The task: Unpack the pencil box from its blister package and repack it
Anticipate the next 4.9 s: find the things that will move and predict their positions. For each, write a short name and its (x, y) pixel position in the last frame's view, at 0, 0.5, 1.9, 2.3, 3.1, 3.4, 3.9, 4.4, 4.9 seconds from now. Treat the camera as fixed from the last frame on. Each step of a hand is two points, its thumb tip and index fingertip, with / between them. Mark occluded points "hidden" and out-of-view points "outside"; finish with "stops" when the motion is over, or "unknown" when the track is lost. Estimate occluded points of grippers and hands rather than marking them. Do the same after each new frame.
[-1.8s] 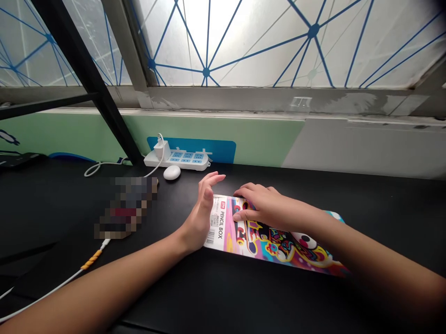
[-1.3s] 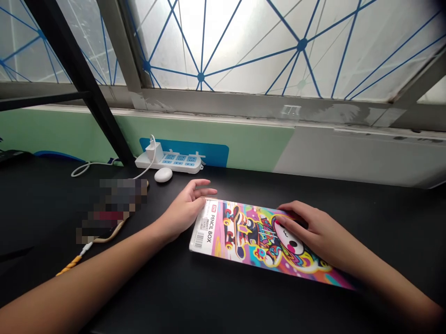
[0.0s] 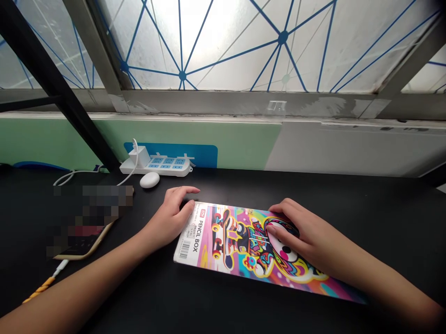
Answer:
colorful printed backing card: (259, 246) (259, 226) (251, 224) (248, 217) (239, 219) (244, 222) (259, 226) stops
clear plastic blister tray: hidden (259, 205) (252, 232) (247, 225) (235, 237) hidden hidden hidden hidden
green cartoon pencil box: hidden (254, 205) (249, 231) (244, 226) (231, 238) hidden hidden hidden hidden
left hand: (194, 200)/(197, 192) (185, 202)/(187, 214) (199, 239)/(227, 218) (207, 228)/(205, 182) (176, 188)/(184, 201) (184, 189)/(183, 199) (199, 204)/(199, 193) stops
right hand: (269, 226)/(268, 219) (288, 224)/(304, 217) (280, 210)/(280, 197) (283, 219)/(289, 201) (278, 236)/(264, 223) (269, 240)/(253, 222) (255, 251)/(244, 219) (250, 252)/(236, 215) (252, 262)/(238, 216)

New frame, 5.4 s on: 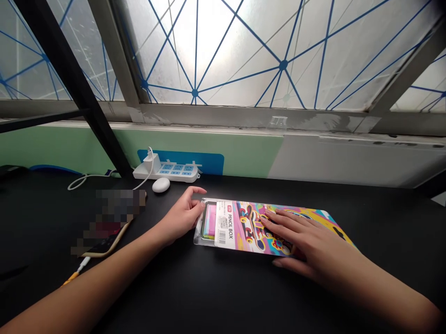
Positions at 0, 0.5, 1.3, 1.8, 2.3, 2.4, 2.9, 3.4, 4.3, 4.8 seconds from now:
colorful printed backing card: (282, 230) (284, 225) (288, 228) (289, 225) (309, 227) (310, 226) (318, 259) (240, 252) stops
clear plastic blister tray: (207, 223) (210, 212) (213, 214) (219, 215) (226, 215) (227, 214) (226, 201) (234, 204) stops
green cartoon pencil box: (210, 222) (208, 211) (211, 214) (217, 214) (221, 214) (221, 213) (222, 201) (228, 203) (231, 206) (231, 206)
left hand: (208, 202)/(206, 196) (190, 193)/(191, 189) (220, 235)/(220, 203) (212, 230)/(214, 201) (209, 230)/(215, 201) (209, 229)/(214, 202) (216, 213)/(211, 193) (213, 214)/(216, 199) (213, 223)/(217, 200) (211, 215)/(217, 200)
right hand: (276, 256)/(260, 221) (283, 246)/(266, 222) (242, 245)/(243, 221) (248, 228)/(225, 215) (285, 234)/(256, 221) (287, 234)/(259, 220) (302, 283)/(268, 259) (202, 284)/(187, 253) (201, 280)/(195, 245) (214, 271)/(213, 279)

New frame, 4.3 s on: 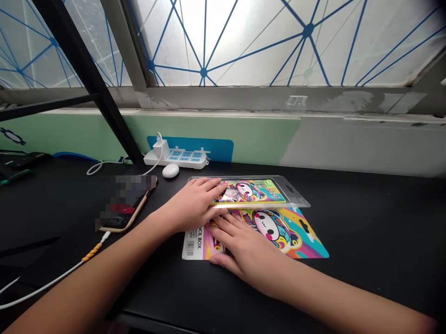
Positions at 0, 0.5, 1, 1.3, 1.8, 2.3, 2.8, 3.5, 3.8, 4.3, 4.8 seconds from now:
colorful printed backing card: (254, 234) (250, 209) stops
green cartoon pencil box: (241, 191) (241, 191) (241, 193) (240, 193) (241, 192) (237, 190) (254, 252) (251, 239) (259, 251) (263, 254) (259, 244)
left hand: (222, 207)/(226, 185) (220, 199)/(226, 185) (222, 199)/(226, 185) (223, 199)/(226, 181) (223, 199)/(224, 177) (215, 191)/(215, 176) (197, 254)/(224, 250) (198, 256)/(207, 211) (198, 262)/(198, 203) (201, 267)/(198, 212) (204, 252)/(203, 219)
right hand: (211, 257)/(205, 227) (224, 249)/(222, 257) (253, 195)/(257, 183) (253, 200)/(254, 184) (252, 198)/(256, 183) (262, 195)/(265, 190) (330, 287)/(300, 272) (297, 263)/(285, 224) (321, 233)/(308, 231) (325, 236)/(308, 230) (310, 266)/(299, 236)

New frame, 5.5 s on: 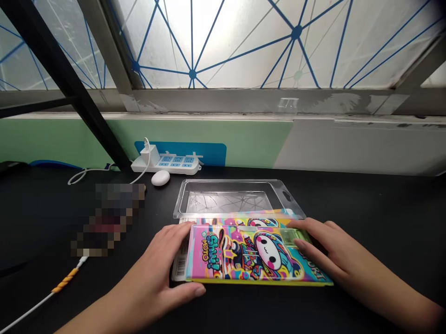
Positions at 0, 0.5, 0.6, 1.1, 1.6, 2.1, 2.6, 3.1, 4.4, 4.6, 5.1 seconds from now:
colorful printed backing card: (245, 225) (245, 225) (245, 225) (245, 225) (245, 225) (245, 225) (245, 225) (245, 225) (247, 237) (246, 236) (259, 254)
clear plastic blister tray: (237, 199) (237, 199) (237, 199) (237, 199) (237, 199) (237, 199) (237, 199) (237, 199) (243, 196) (242, 195) (232, 191)
green cartoon pencil box: (254, 254) (252, 252) (252, 253) (250, 250) (248, 249) (251, 249) (250, 244) (246, 198) (237, 195) (235, 194) (227, 190)
left hand: (198, 280)/(196, 226) (195, 275)/(190, 215) (195, 276)/(192, 216) (196, 271)/(198, 222) (188, 271)/(195, 229) (178, 250)/(191, 221) (189, 273)/(187, 215) (201, 217)/(192, 182) (204, 216)/(207, 195) (199, 209)/(205, 192) (197, 204)/(203, 187)
right hand: (298, 239)/(287, 228) (246, 236)/(245, 231) (244, 231)/(243, 234) (255, 226)/(249, 229) unknown

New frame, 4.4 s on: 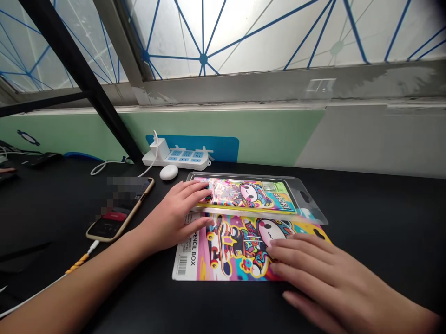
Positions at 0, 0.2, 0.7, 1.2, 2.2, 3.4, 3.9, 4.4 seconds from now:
colorful printed backing card: (255, 247) (254, 245) (269, 269) (267, 270) (282, 292) (347, 255) (334, 260) (367, 261)
clear plastic blister tray: (254, 197) (252, 195) (241, 190) (238, 190) (236, 190) (225, 207) (221, 215) (223, 223)
green cartoon pencil box: (247, 195) (245, 193) (236, 188) (231, 188) (230, 189) (220, 205) (213, 211) (217, 222)
left hand: (208, 216)/(212, 193) (204, 208)/(212, 189) (201, 201)/(210, 184) (197, 198)/(208, 183) (189, 196)/(206, 185) (213, 218)/(218, 192) (243, 253)/(248, 209) (243, 270)/(257, 217)
right hand: (293, 286)/(266, 266) (285, 301)/(254, 246) (280, 283)/(263, 253) (279, 253)/(282, 241) (282, 250)/(287, 243) (320, 208)/(351, 224) (305, 215)/(310, 224) (316, 221)/(341, 232)

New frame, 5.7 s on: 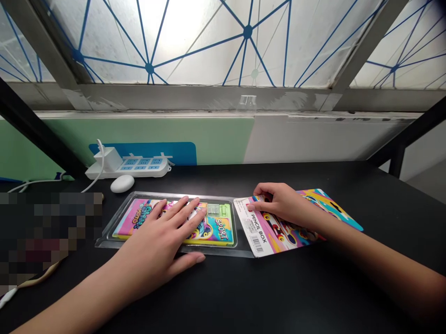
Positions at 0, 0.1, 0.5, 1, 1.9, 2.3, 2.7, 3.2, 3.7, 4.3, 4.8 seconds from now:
colorful printed backing card: (296, 219) (297, 220) (292, 230) (291, 232) (275, 225) (227, 227) (227, 231) (231, 239) (222, 222) (208, 234) (216, 233)
clear plastic blister tray: (178, 223) (178, 224) (185, 226) (188, 232) (199, 230) hidden hidden hidden hidden (208, 213) (209, 222)
green cartoon pencil box: (175, 221) (175, 223) (181, 224) (182, 230) (195, 229) hidden hidden hidden hidden (206, 217) (208, 222)
left hand: (200, 251)/(208, 212) (199, 246)/(208, 212) (201, 241)/(211, 215) (205, 251)/(213, 217) (128, 183)/(157, 185) (128, 183)/(155, 184) (160, 214)/(160, 187) (164, 203)/(158, 182) (150, 185)/(161, 194) (169, 219)/(187, 208) (176, 250)/(193, 208)
right hand: (246, 206)/(259, 204) (246, 206)/(259, 205) (239, 207)/(252, 208) (235, 208)/(246, 211) (233, 211)/(231, 195) (169, 218)/(175, 194) (221, 196)/(224, 179) (237, 212)/(251, 217) (246, 206)/(259, 202) (252, 230)/(250, 233) (238, 242)/(237, 245)

